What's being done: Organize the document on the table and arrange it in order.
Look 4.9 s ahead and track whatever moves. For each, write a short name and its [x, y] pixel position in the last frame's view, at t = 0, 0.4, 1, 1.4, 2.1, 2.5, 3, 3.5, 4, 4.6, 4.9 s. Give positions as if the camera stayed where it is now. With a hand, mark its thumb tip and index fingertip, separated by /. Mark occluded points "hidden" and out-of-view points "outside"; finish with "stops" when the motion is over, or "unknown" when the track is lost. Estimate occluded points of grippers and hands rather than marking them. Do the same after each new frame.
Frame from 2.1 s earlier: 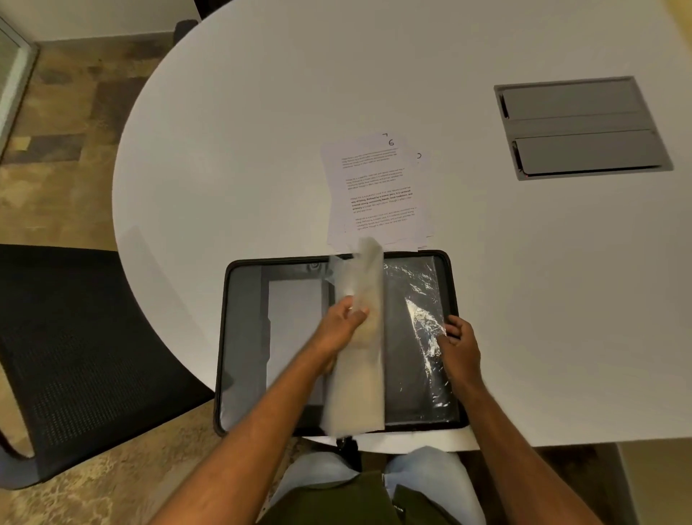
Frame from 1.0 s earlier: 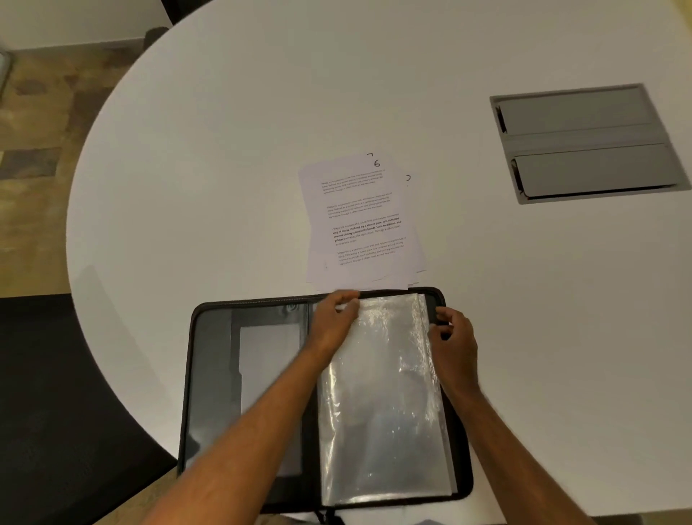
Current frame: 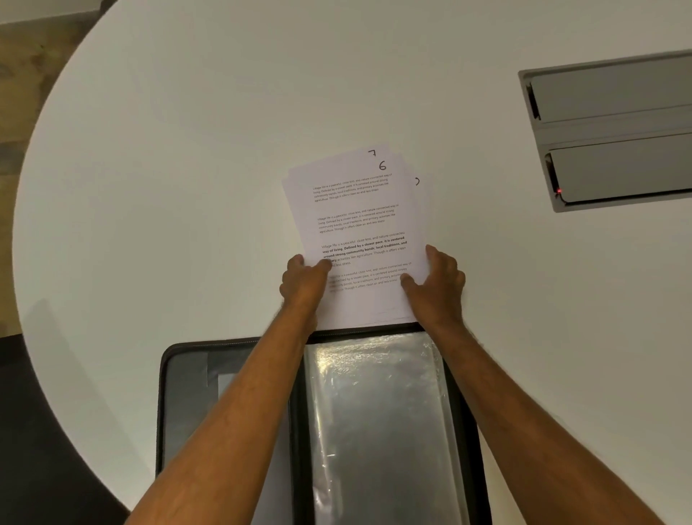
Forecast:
stack of numbered printed pages: [360, 238] [363, 240] [363, 240] [364, 240] [364, 238] [369, 235] [367, 235] [368, 234] [360, 242] [468, 317] [611, 286]
left hand: [328, 258]/[306, 257] [330, 249]/[319, 255] [327, 250]/[323, 256] [329, 252]/[323, 254] [339, 245]/[329, 245] [344, 248]/[343, 248] [350, 247]/[345, 246] [341, 254]/[340, 241] [329, 283]/[330, 262] [411, 358]/[413, 329] [500, 322]/[498, 289]
right hand: [406, 274]/[431, 246] [400, 282]/[427, 251] [399, 281]/[426, 250] [403, 282]/[430, 249] [404, 282]/[430, 249] [404, 280]/[431, 247] [406, 276]/[432, 246] [420, 277]/[443, 246] [479, 297]/[454, 296] [543, 349]/[550, 321] [684, 337]/outside

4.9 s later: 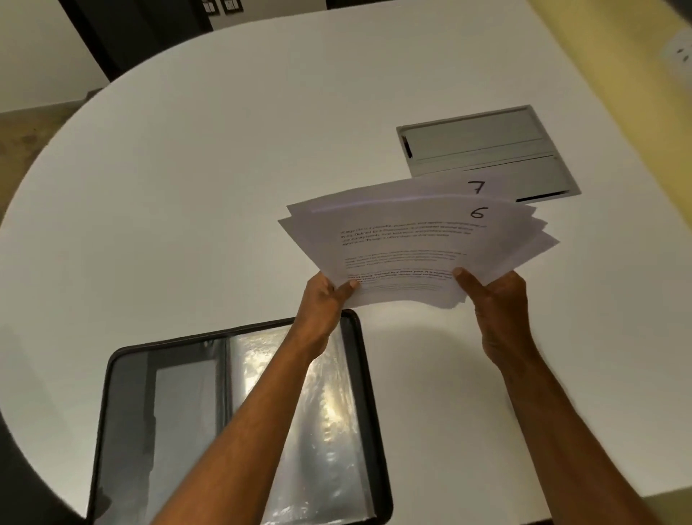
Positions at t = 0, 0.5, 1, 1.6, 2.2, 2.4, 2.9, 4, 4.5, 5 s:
stack of numbered printed pages: [405, 245] [448, 276] [452, 288] [456, 285] [455, 286] [456, 285] [405, 301] [100, 411] [150, 427] [186, 416]
left hand: [353, 283]/[354, 262] [398, 289]/[396, 266] [399, 296]/[397, 275] [401, 296]/[397, 272] [402, 298]/[398, 273] [403, 294]/[400, 274] [349, 292]/[353, 282] [83, 419]/[107, 390] [147, 427]/[162, 402] [160, 430]/[177, 401]
right hand: [456, 274]/[469, 249] [486, 299]/[501, 272] [490, 306]/[505, 284] [551, 271]/[524, 273] [542, 271]/[515, 269] [529, 277]/[513, 271] [464, 316]/[451, 313] [71, 443]/[117, 412] [123, 472]/[146, 429] [220, 413]/[247, 394]

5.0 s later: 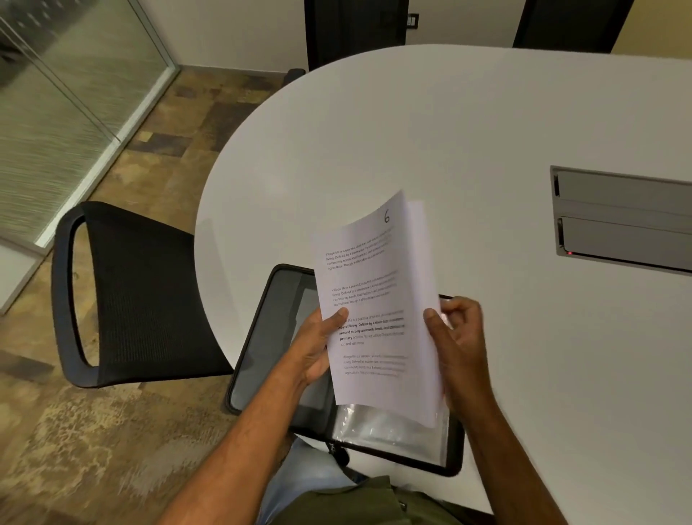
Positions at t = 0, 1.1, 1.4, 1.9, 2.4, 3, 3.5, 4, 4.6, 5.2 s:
stack of numbered printed pages: [378, 308] [326, 296] [311, 302] [306, 298] [308, 296] [319, 298] [327, 302] [334, 302] [321, 291] [310, 284]
left hand: [349, 314]/[355, 302] [290, 289]/[297, 279] [272, 289]/[286, 281] [278, 298]/[291, 287] [290, 293]/[303, 289] [288, 285]/[299, 280] [289, 271]/[291, 251] [289, 273]/[293, 258] [287, 279]/[293, 269] [278, 278]/[290, 263]
right hand: [426, 308]/[437, 307] [382, 288]/[378, 279] [364, 292]/[391, 260] [347, 285]/[342, 286] [328, 277]/[335, 290] [365, 268]/[361, 271] [359, 301]/[365, 288] [364, 303]/[370, 289] [360, 298]/[365, 279] [358, 276]/[365, 260]

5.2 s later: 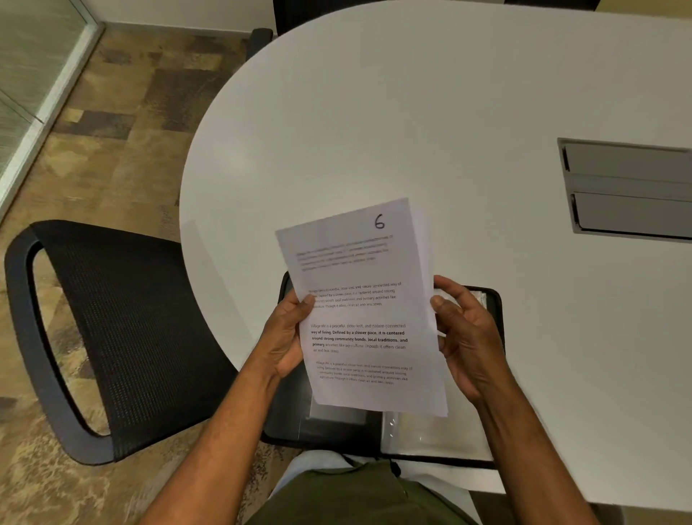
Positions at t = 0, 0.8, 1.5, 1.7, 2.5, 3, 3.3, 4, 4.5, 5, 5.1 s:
left hand: [318, 301]/[323, 279] [309, 301]/[321, 285] [316, 298]/[327, 286] [321, 301]/[331, 289] [314, 299]/[323, 287] [311, 302]/[319, 289] [314, 301]/[323, 290] [323, 303]/[330, 294] [315, 305]/[325, 294] [310, 300]/[320, 287] [312, 302]/[321, 289]
right hand: [433, 301]/[431, 278] [422, 295]/[413, 290] [421, 296]/[408, 295] [420, 290]/[402, 287] [420, 295]/[408, 288] [421, 295]/[412, 292] [422, 294]/[414, 294] [406, 297]/[391, 291] [434, 287]/[442, 295] [432, 288]/[432, 279] [424, 288]/[421, 279]

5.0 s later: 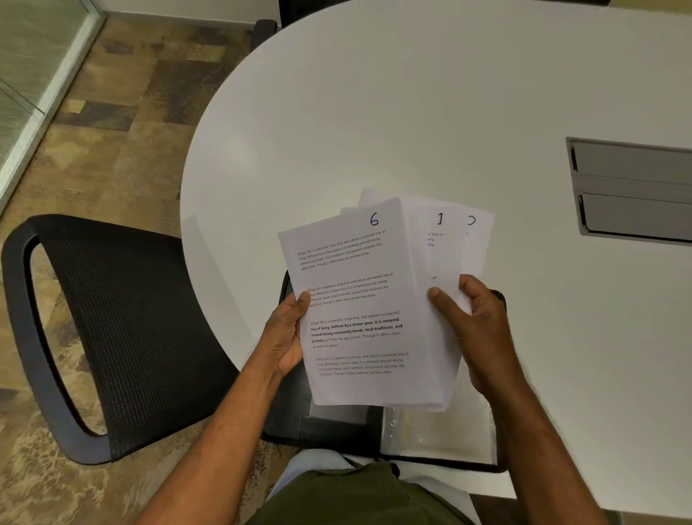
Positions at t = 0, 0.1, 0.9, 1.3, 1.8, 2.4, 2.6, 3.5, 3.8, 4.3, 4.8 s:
stack of numbered printed pages: [362, 305] [365, 304] [322, 255] [299, 259] [292, 286] [298, 290] stops
printed page numbered 1: [438, 281] [435, 280] [387, 227] [353, 216] [363, 203] [332, 173] [317, 172] [309, 172] [296, 165] stops
left hand: [311, 299]/[322, 286] [313, 301]/[323, 288] [288, 270]/[296, 256] [267, 269]/[272, 263] [256, 286]/[258, 282] [266, 290]/[269, 287] stops
right hand: [437, 291]/[436, 281] [429, 290]/[426, 281] [385, 206]/[378, 208] [366, 184]/[364, 192] [363, 211]/[384, 190] [320, 192]/[339, 169] [306, 188]/[326, 166] [304, 201]/[324, 177] [294, 196]/[314, 173] stops

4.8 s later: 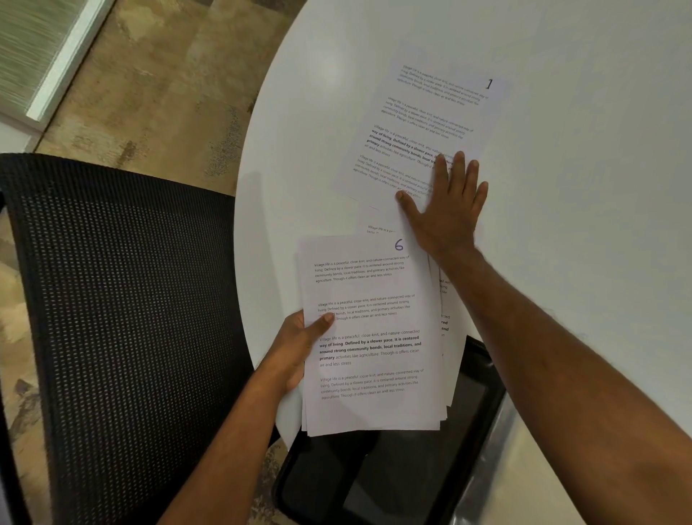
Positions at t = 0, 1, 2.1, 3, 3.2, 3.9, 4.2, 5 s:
stack of numbered printed pages: [371, 331] [355, 350] [400, 413] [399, 421] [401, 419] [410, 427] [406, 444] [409, 464]
left hand: [332, 319]/[338, 309] [319, 344]/[325, 335] [350, 407]/[359, 389] [336, 396]/[350, 385] [340, 401]/[354, 386] [348, 408]/[364, 398] [347, 415]/[361, 400] [350, 427]/[368, 411]
right hand: [405, 191]/[448, 159] [488, 283]/[511, 263] [489, 426]/[473, 420] [522, 420]/[512, 419] [508, 419]/[501, 418] [482, 431]/[465, 418] [481, 443]/[454, 419] [477, 477]/[437, 428]

